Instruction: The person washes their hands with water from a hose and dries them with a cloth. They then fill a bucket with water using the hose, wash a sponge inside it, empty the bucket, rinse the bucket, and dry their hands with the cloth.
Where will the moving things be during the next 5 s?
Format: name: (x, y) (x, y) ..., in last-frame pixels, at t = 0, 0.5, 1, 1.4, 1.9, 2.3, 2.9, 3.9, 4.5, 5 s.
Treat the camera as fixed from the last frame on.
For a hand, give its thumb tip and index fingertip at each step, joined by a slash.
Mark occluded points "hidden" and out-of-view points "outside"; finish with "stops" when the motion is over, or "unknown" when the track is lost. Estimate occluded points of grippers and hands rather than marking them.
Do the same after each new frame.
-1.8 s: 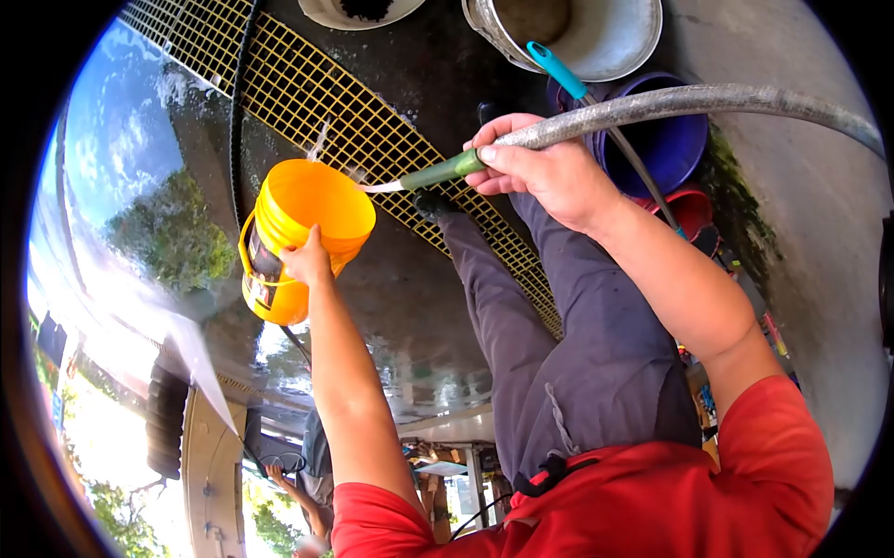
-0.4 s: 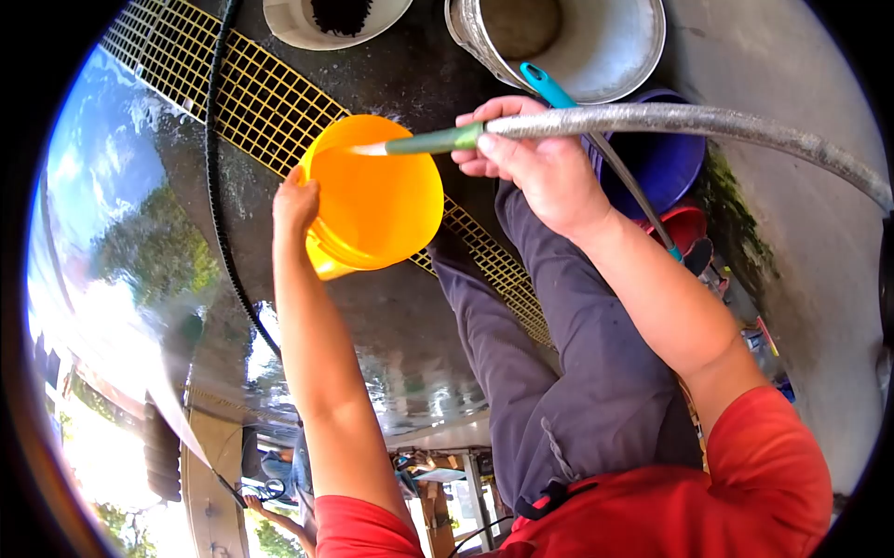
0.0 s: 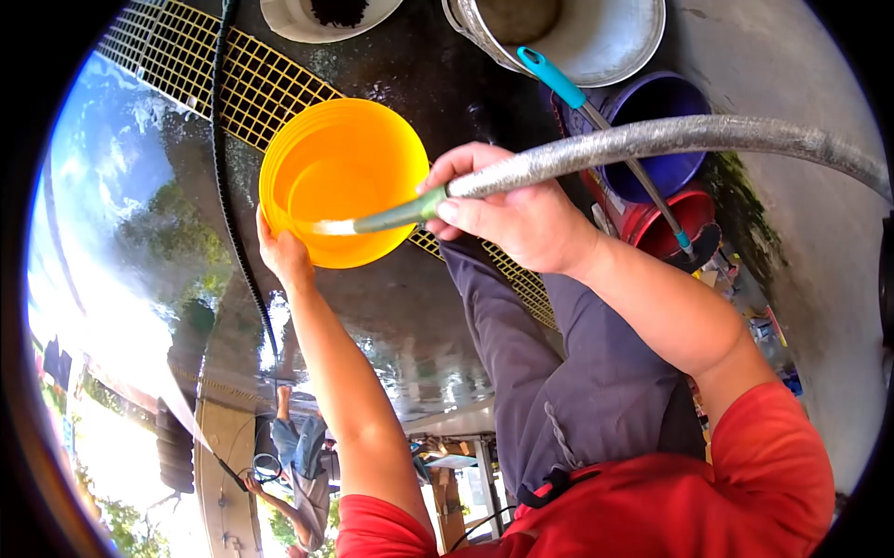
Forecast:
yellow plastic bucket: (344, 183) (337, 163) (343, 139) (355, 137) (382, 108) (348, 115) (385, 107) (405, 106) (404, 99) (408, 106)
gray hose with green nozzle: (636, 139) (632, 131) (646, 77) (699, 100) (746, 100) stops
dark shaggy wash sponge: (338, 10) (338, 10) (338, 10) (338, 10) (338, 10) (330, 9) (375, 70) (498, 118) (340, 121) (465, 53)
left hand: (284, 216)/(264, 201) (296, 234)/(264, 221) (309, 203)/(292, 190) (334, 207)/(322, 192) (362, 178)/(334, 155) (347, 177)/(339, 158) (352, 170)/(337, 146) (362, 172)/(336, 143) (320, 159)/(344, 133) (365, 170)/(342, 129)
right hand: (446, 206)/(437, 189) (461, 192)/(450, 178) (474, 101)/(465, 68) (477, 110)/(473, 80) (335, 88)/(342, 85) (331, 15)/outside (359, 96)/(368, 63) (467, 118)/(465, 94) (325, 100)/(324, 92) (471, 29)/(457, 21)

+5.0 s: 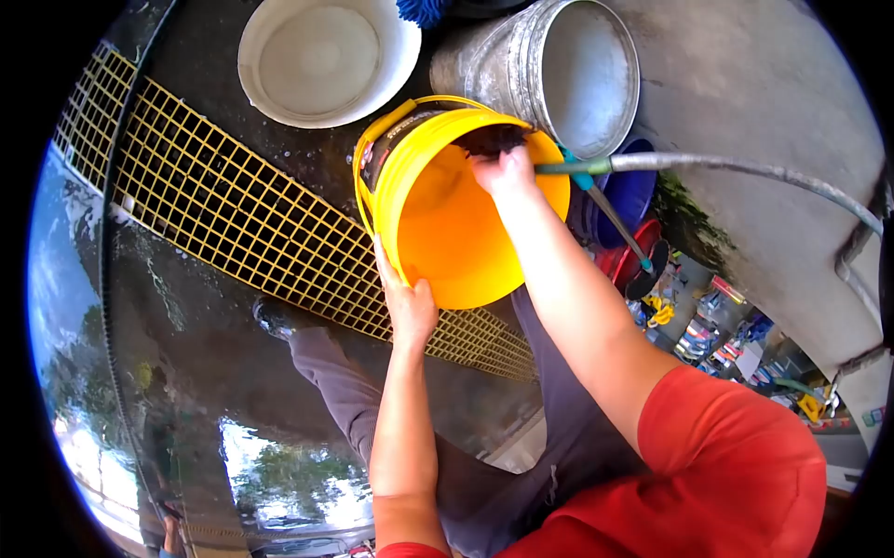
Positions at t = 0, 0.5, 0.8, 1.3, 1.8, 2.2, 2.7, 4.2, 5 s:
yellow plastic bucket: (458, 204) (434, 207) (431, 205) (431, 194) (444, 197) (441, 198) (440, 203) (444, 202) (448, 197)
dark shaggy wash sponge: (489, 142) (496, 140) (445, 150) (433, 208) (425, 258) (461, 142) (483, 177) (427, 155) (431, 187)
left hand: (416, 280)/(378, 235) (390, 279)/(355, 244) (393, 279)/(353, 244) (398, 279)/(360, 245) (397, 276)/(357, 243) (395, 272)/(355, 245) (402, 281)/(363, 254) (419, 280)/(384, 260) (416, 270)/(384, 253)
right hand: (501, 119)/(488, 110) (511, 120)/(493, 111) (455, 139)/(455, 127) (451, 187)/(452, 181) (441, 246)/(436, 241) (468, 183)/(470, 170) (498, 169)/(491, 169) (421, 197)/(427, 193) (411, 207)/(416, 201)

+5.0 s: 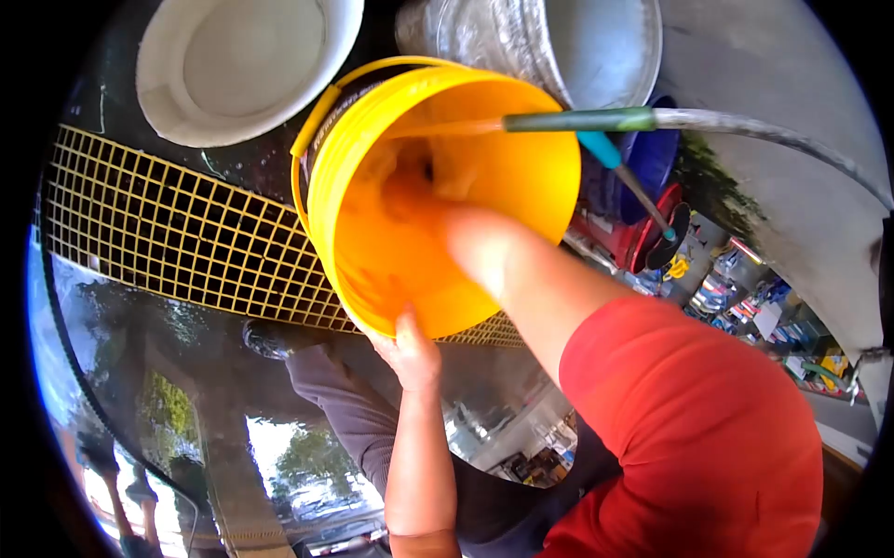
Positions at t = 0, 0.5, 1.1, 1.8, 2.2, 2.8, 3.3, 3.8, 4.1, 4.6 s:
yellow plastic bucket: (433, 195) (441, 203) (453, 206) (415, 227) (424, 225) stops
gray hose with green nozzle: (712, 121) (712, 121) (712, 121) (712, 121) (712, 121) (712, 121) (712, 121) (744, 153) (769, 167) (803, 181)
dark shaggy wash sponge: (416, 170) (427, 268) (394, 195) (407, 140) (421, 187) (394, 196) (358, 176) (359, 237) (363, 246) (238, 4)
left hand: (402, 305)/(361, 284) (379, 306)/(342, 284) (395, 298)/(344, 272) (376, 347)/(319, 321) (405, 162)/(413, 157) (399, 172)/(427, 165) (381, 171)/(384, 165) (401, 236)/(394, 221) (446, 238)/(420, 213) (270, 0)/(273, 36)
right hand: (394, 198)/(400, 189) (479, 291)/(461, 272) (379, 184)/(352, 176) (419, 102)/(388, 109) (457, 133)/(427, 136) (403, 185)/(402, 185) (461, 209)/(439, 176) (646, 165)/(626, 164) (683, 129)/(664, 134) (731, 113)/(701, 110)

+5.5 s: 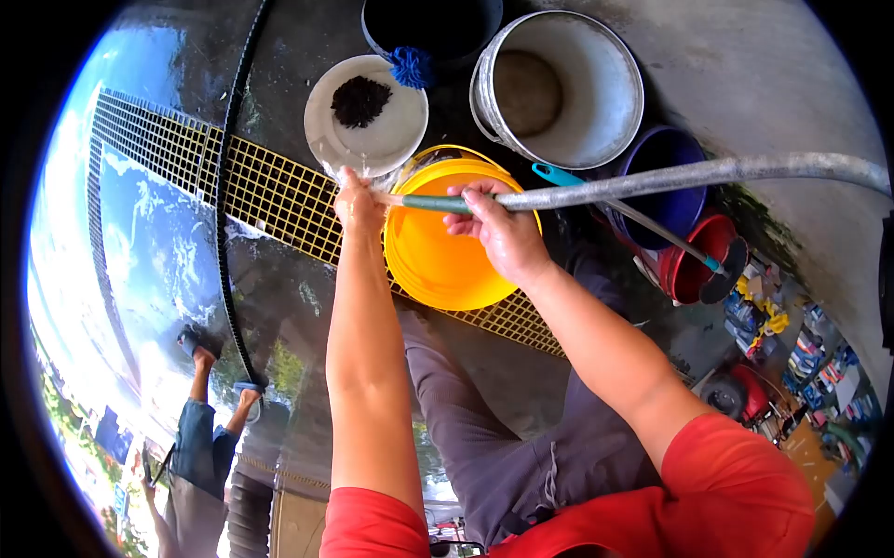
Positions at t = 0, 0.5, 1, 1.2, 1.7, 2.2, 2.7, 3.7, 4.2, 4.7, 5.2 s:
yellow plastic bucket: (458, 233) (458, 233) (458, 233) (458, 233) (447, 243) (398, 247) (400, 256) (368, 262) (378, 338) (351, 376) (286, 355)
gray hose with green nozzle: (657, 180) (643, 123) (643, 123) (644, 140) (645, 185) (649, 149) (630, 136) (607, 171) (622, 169) (605, 213) (579, 217)
left hand: (348, 169)/(365, 176) (357, 162)/(379, 142) (425, 206)/(401, 193) (402, 262)/(386, 244) (397, 290)/(381, 265) (370, 290)/(340, 286) (396, 264)/(349, 269) (354, 315)/(343, 313) (357, 332)/(341, 345) (363, 359)/(325, 378) (358, 347)/(310, 339)
right hand: (474, 193)/(468, 192) (398, 184)/(398, 170) (407, 141)/(410, 129) (454, 177)/(444, 177) (436, 265)/(429, 262) (422, 199)/(417, 201) (396, 196)/(394, 197) (390, 254)/(380, 256) (450, 254)/(446, 257) (443, 326)/(435, 324) (381, 347)/(371, 345)

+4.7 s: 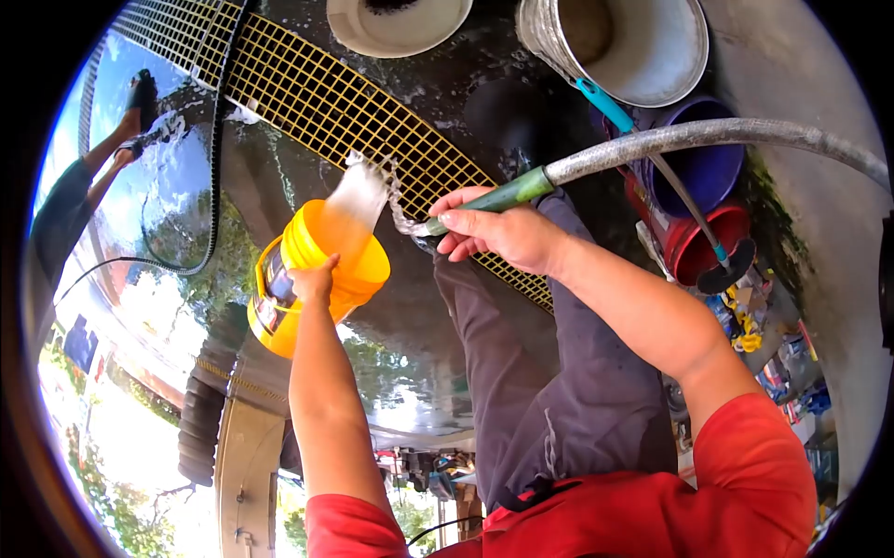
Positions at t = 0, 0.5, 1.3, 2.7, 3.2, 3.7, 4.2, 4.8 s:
yellow plastic bucket: (317, 275) (238, 247) (238, 190) (344, 225) (355, 222) (378, 303) (402, 355) (337, 495)
gray hose with green nozzle: (670, 137) (710, 144) hidden (814, 186) (848, 144) stops
left hand: (335, 256)/(289, 274) (332, 239)/(279, 223) (342, 224)/(306, 195) (286, 224)/(300, 227) (296, 226)/(313, 228) (374, 295)/(349, 310) (419, 357)/(385, 369) (370, 446)/(333, 458)
right hand: (448, 215)/(436, 213) (364, 220)/(351, 219) (352, 209)/(345, 212) (446, 191)/(441, 189) (576, 109)/(571, 96) (582, 93)/(571, 103) (500, 25)/(490, 36) unknown

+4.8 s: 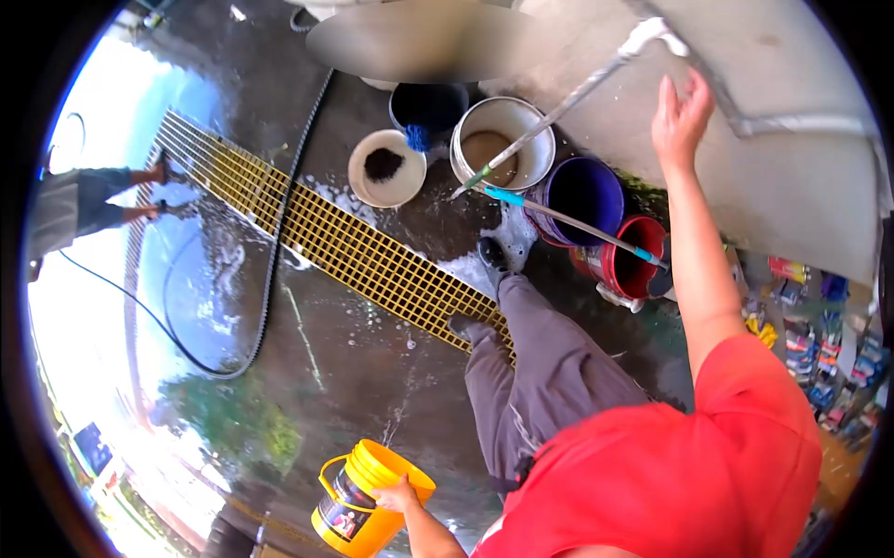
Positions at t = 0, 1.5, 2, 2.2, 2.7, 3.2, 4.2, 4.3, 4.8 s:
yellow plastic bucket: (370, 499) (365, 361) (541, 294) (620, 268) (623, 190) (629, 193) (625, 206) stops
left hand: (405, 478)/(370, 492) (404, 498)/(418, 486) (493, 418)/(522, 409) (553, 364)/(585, 356) (590, 265)/(608, 249) (580, 315)/(580, 290) (470, 471)/(456, 459) (482, 478)/(466, 466) outside
right hand: (653, 80)/(675, 73) (528, 350)/(511, 367) (674, 329)/(668, 345) (726, 309)/(719, 323) (688, 220)/(683, 226) (692, 218)/(688, 229) (656, 417)/(658, 412) (650, 440)/(652, 438) (758, 425)/(762, 406)

